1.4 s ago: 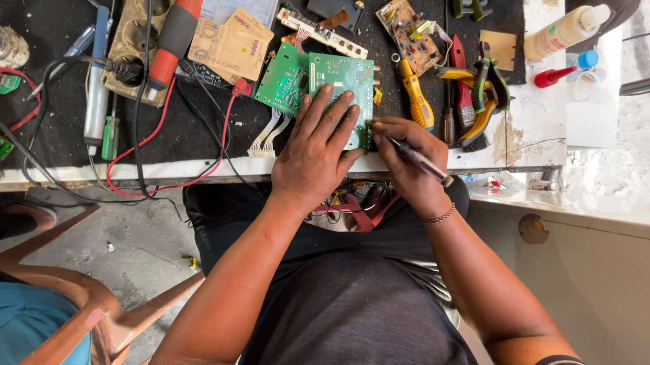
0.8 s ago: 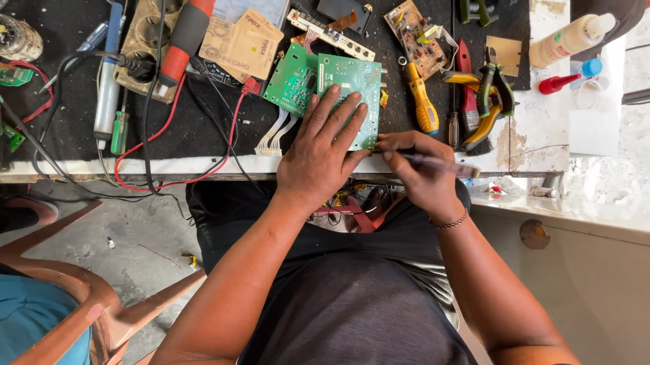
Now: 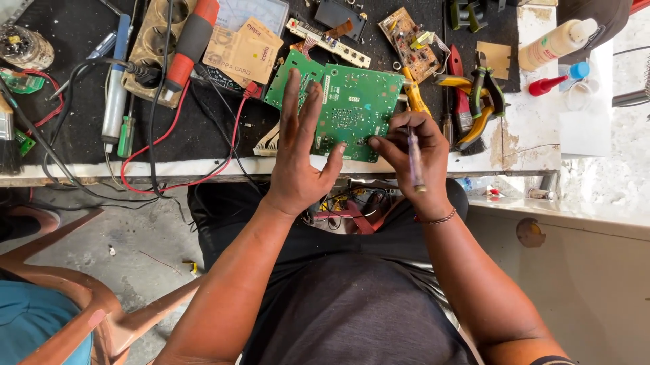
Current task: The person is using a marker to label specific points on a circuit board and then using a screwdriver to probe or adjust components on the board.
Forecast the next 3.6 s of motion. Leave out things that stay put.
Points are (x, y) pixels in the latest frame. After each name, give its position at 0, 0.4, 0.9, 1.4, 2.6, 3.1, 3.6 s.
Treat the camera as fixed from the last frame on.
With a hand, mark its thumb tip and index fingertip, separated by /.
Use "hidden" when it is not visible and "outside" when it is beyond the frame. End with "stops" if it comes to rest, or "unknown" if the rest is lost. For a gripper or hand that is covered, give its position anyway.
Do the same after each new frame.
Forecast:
large green circuit board: (356, 114) (365, 123) (363, 128) (363, 115) (346, 121) stops
translucent purple tester screwdriver: (414, 154) (438, 158) (441, 157) (444, 142) (421, 121) (429, 143) (428, 144)
left hand: (343, 141)/(319, 89) (334, 131)/(303, 84) (329, 124)/(327, 105) (332, 131)/(321, 84) (334, 132)/(329, 99) (329, 130)/(321, 108) (329, 133)/(324, 114)
right hand: (370, 140)/(390, 126) (392, 142)/(414, 132) (396, 138)/(418, 130) (398, 120)/(419, 113) (389, 101)/(399, 82) (394, 130)/(396, 121) (395, 129)/(393, 123)

